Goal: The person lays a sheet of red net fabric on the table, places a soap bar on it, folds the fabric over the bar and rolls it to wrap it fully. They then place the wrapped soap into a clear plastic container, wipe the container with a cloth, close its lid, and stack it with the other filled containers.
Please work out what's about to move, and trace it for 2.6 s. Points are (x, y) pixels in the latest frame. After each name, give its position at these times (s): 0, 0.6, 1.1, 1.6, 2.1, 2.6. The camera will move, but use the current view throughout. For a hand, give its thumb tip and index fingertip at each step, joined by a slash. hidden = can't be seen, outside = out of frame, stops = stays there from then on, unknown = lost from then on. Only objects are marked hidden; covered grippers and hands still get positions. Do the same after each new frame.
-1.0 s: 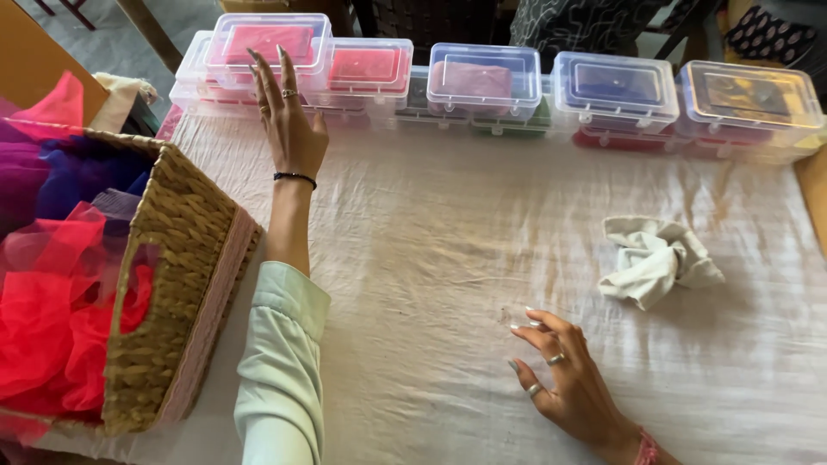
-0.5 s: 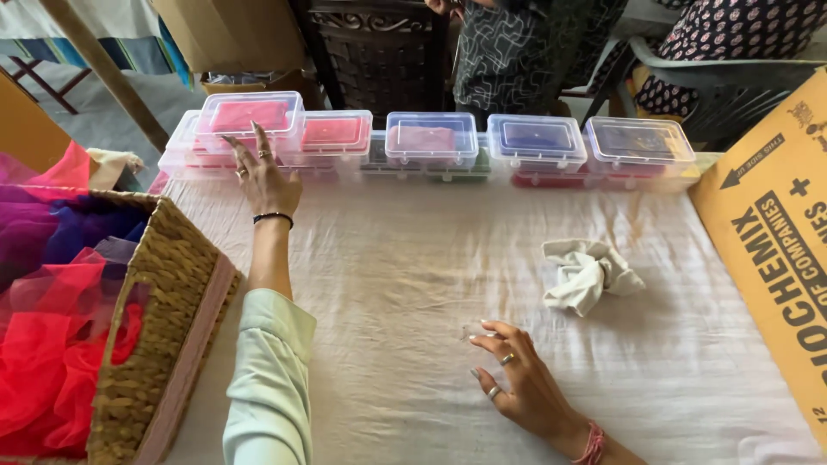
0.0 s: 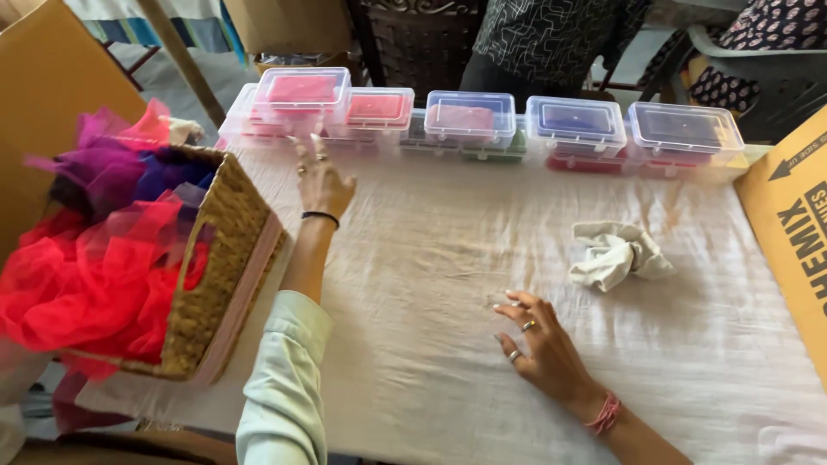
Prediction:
crumpled white cloth: (618, 254) (617, 253) (598, 259) (584, 277) (569, 297) (569, 297)
left hand: (353, 177)/(306, 131) (400, 305)/(377, 222) (76, 257)/(56, 238) outside (526, 321)/(528, 273) (512, 333)/(511, 285)
right hand: (499, 339)/(497, 308) (586, 283)/(607, 247) (592, 290)/(588, 268) (572, 295)/(580, 276) (724, 329)/(730, 277) outside

